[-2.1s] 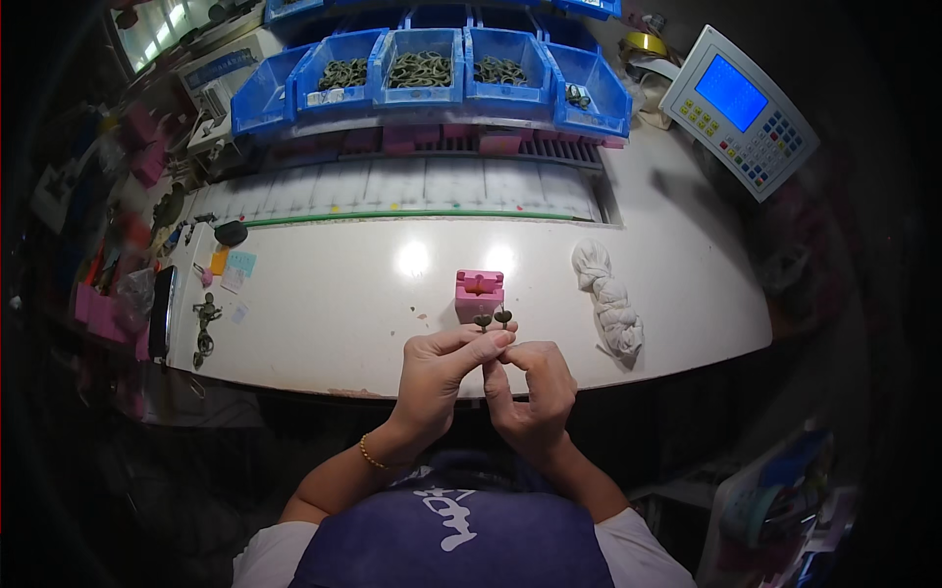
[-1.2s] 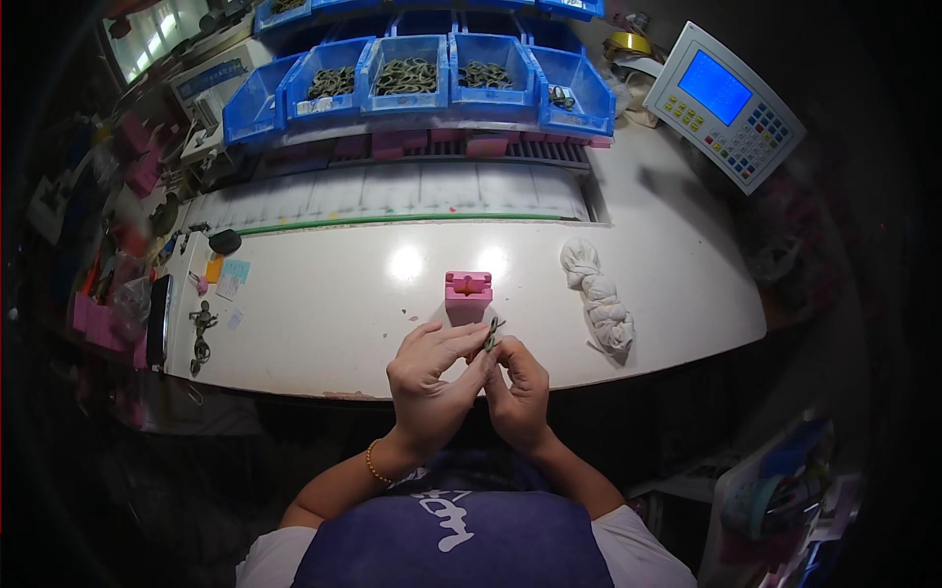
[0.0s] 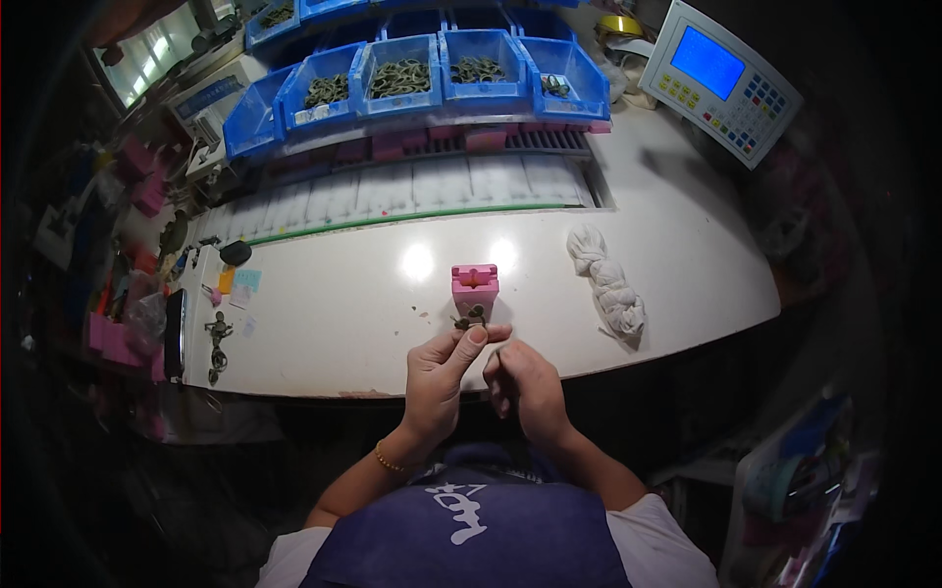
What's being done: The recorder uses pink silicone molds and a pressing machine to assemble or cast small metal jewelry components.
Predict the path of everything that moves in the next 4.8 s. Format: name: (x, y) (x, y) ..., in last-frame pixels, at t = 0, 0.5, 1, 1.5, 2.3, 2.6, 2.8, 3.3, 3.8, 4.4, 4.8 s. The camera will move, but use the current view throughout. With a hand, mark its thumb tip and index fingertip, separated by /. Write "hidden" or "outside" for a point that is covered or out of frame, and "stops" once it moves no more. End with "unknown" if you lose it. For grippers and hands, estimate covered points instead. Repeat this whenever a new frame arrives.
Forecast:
small green wax casting: (471, 319) (465, 300) (251, 147) (270, 120) stops
pink silicone mold with yellow cavity: (474, 285) (474, 285) (474, 285) (474, 285) (484, 309) (486, 310) (488, 309) (485, 315) (490, 312) (488, 314) (484, 318)
knotted white cloth pouch: (606, 287) (606, 287) (606, 287) (606, 287) (606, 287) (606, 287) (603, 268) (503, 277) (554, 316) (607, 289) (607, 289)
left hand: (477, 332)/(497, 329) (466, 320)/(474, 325) (254, 152)/(245, 163) (359, 163)/(361, 162) (487, 329)/(451, 276) (503, 357)/(451, 267) (509, 353)/(451, 261) (502, 355)/(443, 259) (503, 359)/(450, 256) (483, 328)/(483, 302) (463, 329)/(467, 305)
right hand: (508, 350)/(486, 372) (461, 402)/(479, 410) (534, 345)/(548, 364) (515, 325)/(533, 294) (506, 357)/(527, 320) (537, 350)/(531, 315) (597, 289)/(592, 254) (516, 306)/(488, 280) (562, 347)/(532, 321) (493, 324)/(491, 297) (491, 323)/(484, 299)

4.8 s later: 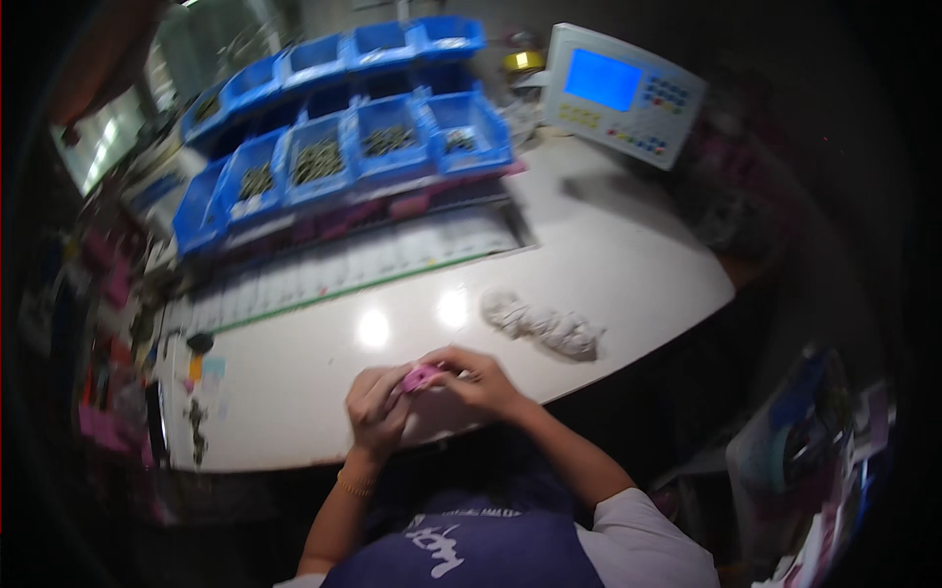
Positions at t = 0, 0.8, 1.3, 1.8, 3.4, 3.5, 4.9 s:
pink silicone mold with yellow cavity: (421, 378) (375, 386) (343, 382) (244, 286) (212, 286) (212, 286) hidden
knotted white cloth pouch: (543, 323) (543, 323) (543, 323) (542, 328) (643, 239) stops
left hand: (410, 390)/(407, 367) (387, 397)/(367, 367) (367, 392)/(332, 373) (254, 287)/(236, 294) (468, 194)/(462, 185) (479, 196)/(471, 185) (387, 331)/(368, 298)
right hand: (434, 379)/(424, 359) (670, 123)/(671, 130) (633, 203)/(653, 173) (533, 370)/(526, 356) (488, 190)/(485, 158) (494, 192)/(490, 160) (432, 360)/(426, 299)

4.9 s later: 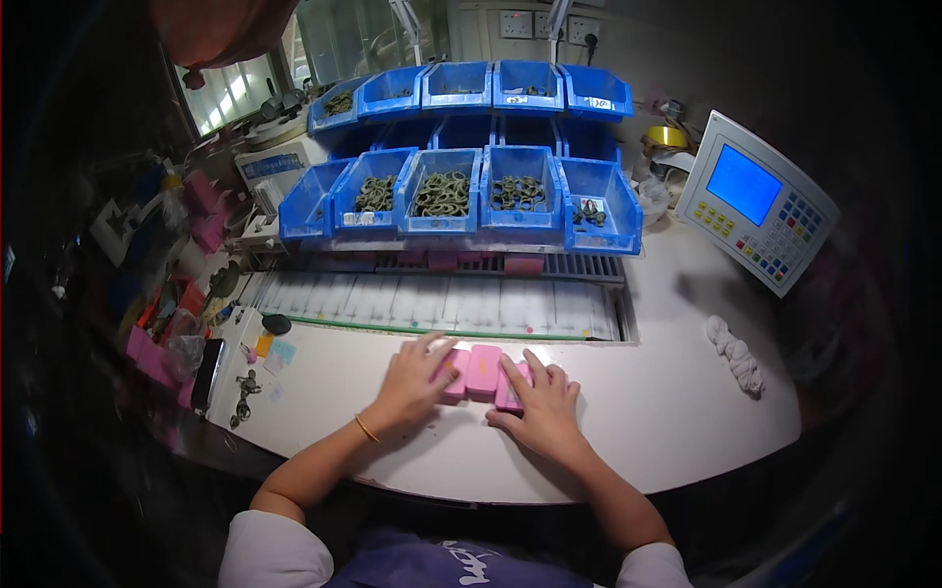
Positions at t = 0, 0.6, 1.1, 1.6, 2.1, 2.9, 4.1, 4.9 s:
knotted white cloth pouch: (734, 354) (726, 348) (720, 340) (599, 412) stops
pink silicone mold block: (453, 373) (434, 364) stops
pink silicone mold block: hidden (534, 393) (534, 393) (534, 393) (538, 389) (445, 502) (454, 458) (451, 462)
white drawer of green scraps: hidden hidden hidden hidden (418, 500) (316, 505) stops
left hand: (459, 380)/(452, 341) (477, 272)/(470, 254) (457, 268)/(451, 247) (420, 256)/(404, 236) (420, 523)/(423, 501) (425, 486)/(460, 459) (451, 479)/(456, 439) (463, 484)/(454, 419)
right hand: (493, 421)/(508, 362) (720, 353)/(730, 339) (722, 352)/(727, 338) (685, 356)/(707, 332) (518, 418)/(543, 352) (457, 523)/(462, 446) (466, 464)/(466, 430) (459, 455)/(454, 434)

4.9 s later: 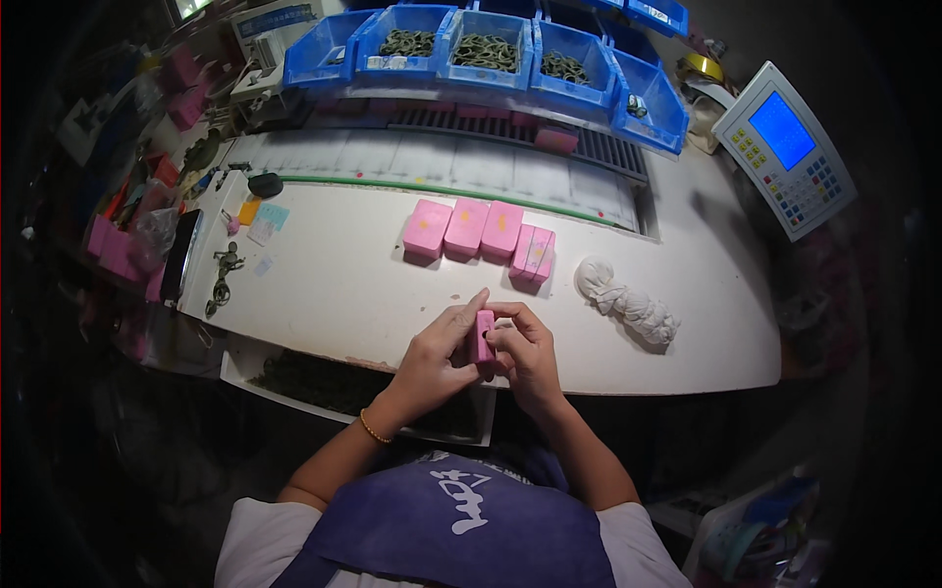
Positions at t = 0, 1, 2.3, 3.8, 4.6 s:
pink silicone mold block: (484, 340) (487, 337) (476, 337) (467, 331) (463, 332)
left hand: (488, 368)/(488, 290) (496, 368)/(488, 298) (487, 357)/(476, 308) (456, 328)/(447, 294) (454, 329)/(446, 299)
right hand: (489, 333)/(482, 309) (496, 322)/(488, 311) (474, 303)/(463, 294) (488, 328)/(489, 310) (483, 339)/(486, 304)

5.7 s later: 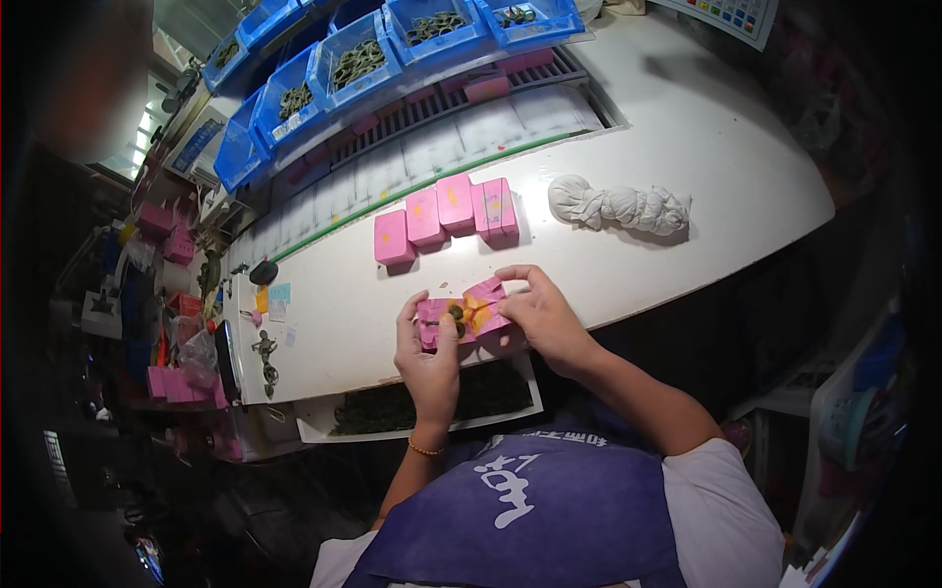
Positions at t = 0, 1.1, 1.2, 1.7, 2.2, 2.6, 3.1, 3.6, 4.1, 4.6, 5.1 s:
green wax casting with two oval discs: (458, 318) (474, 316) (478, 308) (494, 291) (467, 323) (459, 326) (454, 330) (453, 329) (450, 329) (450, 326) (440, 327)
left hand: (448, 315)/(428, 292) (444, 309)/(450, 328) (439, 308)/(445, 328) (514, 332)/(500, 310) (485, 338)/(498, 315) (473, 338)/(492, 322) (463, 338)/(490, 326) (453, 333)/(487, 333) (451, 336)/(480, 350) stops
right hand: (498, 306)/(494, 279) (496, 324)/(504, 318) (498, 320)/(507, 315) (524, 314)/(528, 305) (502, 349)/(509, 335) (497, 346)/(499, 337) (484, 341)/(486, 336) (478, 341)/(482, 337) (469, 350)/(475, 333) (463, 369)/(459, 340) (470, 356)/(466, 336)

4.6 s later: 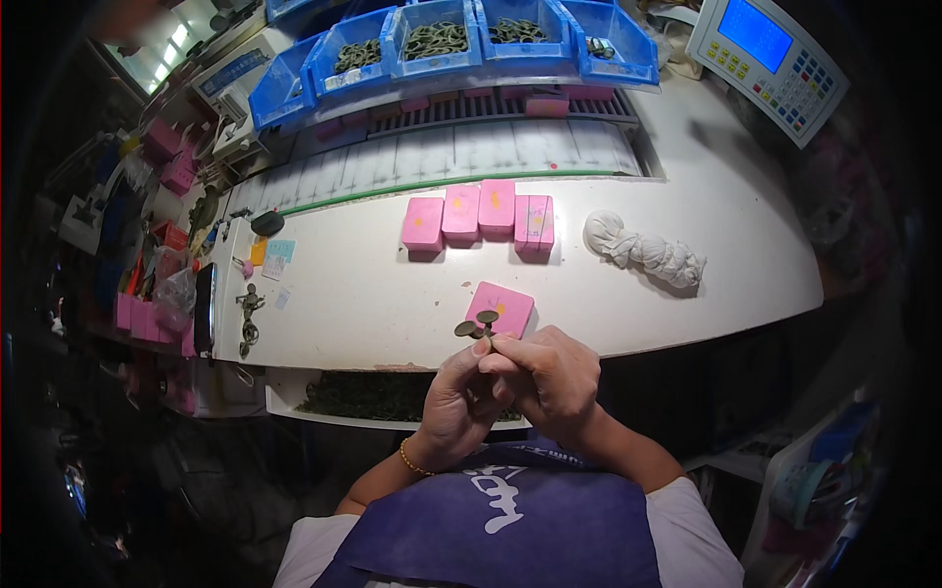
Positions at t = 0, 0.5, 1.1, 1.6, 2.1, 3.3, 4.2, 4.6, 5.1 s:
left hand: (470, 335)/(495, 354) (474, 336)/(496, 356) (480, 340)/(492, 325) (480, 342)/(487, 325) (476, 335)/(487, 323) (478, 326)/(492, 324) (478, 324)/(489, 324) (486, 328)/(495, 323) (482, 342)/(491, 341)
right hand: (488, 371)/(497, 342) (495, 359)/(502, 340) (503, 342)/(506, 334) (503, 339)/(499, 335) (492, 351)/(498, 335) (495, 346)/(497, 338) (503, 350)/(500, 337) stops

